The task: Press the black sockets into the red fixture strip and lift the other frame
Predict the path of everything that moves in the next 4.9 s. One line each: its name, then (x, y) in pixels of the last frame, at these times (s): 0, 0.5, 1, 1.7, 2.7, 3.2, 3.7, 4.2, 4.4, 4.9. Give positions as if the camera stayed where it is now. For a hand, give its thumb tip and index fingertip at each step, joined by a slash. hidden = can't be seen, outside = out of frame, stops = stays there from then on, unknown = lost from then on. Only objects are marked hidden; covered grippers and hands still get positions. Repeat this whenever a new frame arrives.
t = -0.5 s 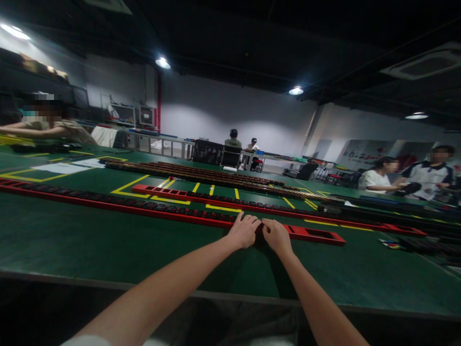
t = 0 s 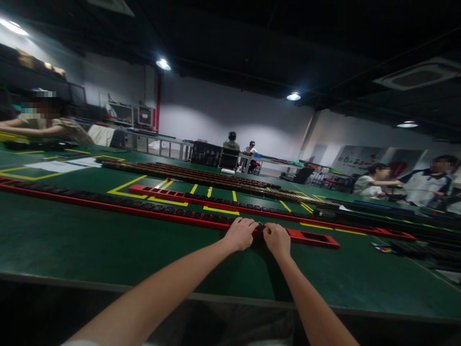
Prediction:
red slotted frame: (253, 210) (253, 210) (253, 210) (253, 210) (253, 210) (253, 210) (253, 210) (253, 210) (244, 209) (229, 201)
bunch of black sockets: (253, 208) (253, 208) (253, 208) (253, 208) (253, 208) (253, 208) (253, 208) (253, 208) (244, 207) (229, 199)
left hand: (253, 235)/(259, 224) (253, 235)/(259, 224) (253, 235)/(261, 225) (254, 236)/(263, 226) (249, 233)/(256, 224) (220, 212)/(225, 203) (199, 203)/(200, 196) (193, 206)/(196, 198) (193, 206)/(193, 199) (158, 192)/(159, 186)
right hand: (269, 228)/(265, 228) (268, 228)/(265, 230) (272, 231)/(266, 226) (277, 231)/(272, 228) (276, 231)/(270, 226) (273, 231)/(267, 225) (271, 231)/(266, 225) (266, 216)/(262, 200) (273, 219)/(264, 208) (267, 215)/(261, 209)

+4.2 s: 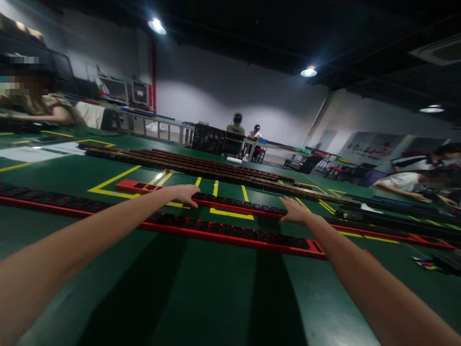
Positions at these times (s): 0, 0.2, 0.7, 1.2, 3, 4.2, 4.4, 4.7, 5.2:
red slotted frame: (258, 210) (257, 210) (240, 202) (203, 202) (220, 207) (219, 176) (218, 172) (217, 173) (207, 215)
bunch of black sockets: (258, 207) (257, 207) (240, 200) (202, 198) (218, 199) (222, 199) (219, 196) (223, 199) (223, 199)
left hand: (196, 208)/(200, 196) (196, 207)/(197, 198) (153, 191)/(154, 182) (37, 192)/(53, 169) (150, 186)/(151, 184) (158, 177)/(158, 165) (158, 178)/(157, 165) (156, 175)/(156, 164) (114, 199)/(115, 203)
right hand: (284, 220)/(278, 199) (292, 224)/(280, 209) (286, 220)/(278, 211) (276, 227)/(266, 214) (259, 217)/(260, 207) (264, 185)/(260, 179) (263, 181)/(260, 175) (263, 185)/(259, 178) (261, 221)/(255, 222)

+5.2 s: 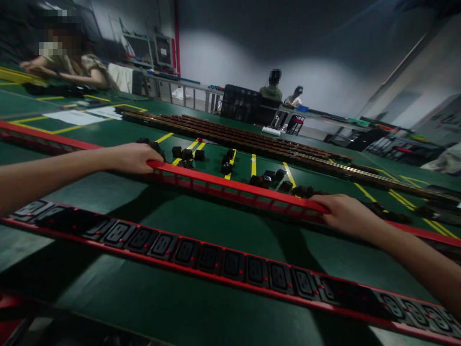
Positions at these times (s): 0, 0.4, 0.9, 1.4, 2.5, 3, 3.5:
red strip filled with black sockets: (207, 258) (207, 258) (207, 258) (207, 258) (207, 258) (207, 258) (232, 266)
red slotted frame: (245, 194) (244, 189) (246, 184) stops
bunch of black sockets: (265, 180) (265, 180) (265, 180) (266, 175) (246, 165) (251, 167) (251, 167)
left hand: (154, 169)/(155, 173) (168, 165)/(166, 163) (167, 135)/(156, 136) (209, 147)/(209, 145) (245, 151)/(247, 154) (243, 160)/(242, 160) (155, 268)/(166, 243)
right hand: (320, 212)/(308, 211) (306, 201)/(301, 204) unknown

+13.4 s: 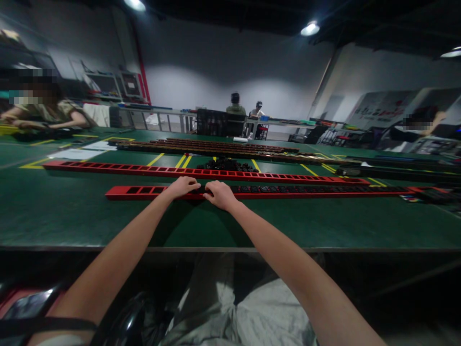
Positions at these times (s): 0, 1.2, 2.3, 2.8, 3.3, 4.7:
left hand: (200, 185)/(196, 190) (200, 185)/(196, 189) (201, 186)/(200, 188) (210, 187)/(211, 187) (216, 184)/(212, 191) (217, 184)/(210, 190)
right hand: (204, 195)/(206, 191) (204, 195)/(206, 191) (209, 198)/(205, 190) (222, 197)/(216, 188) stops

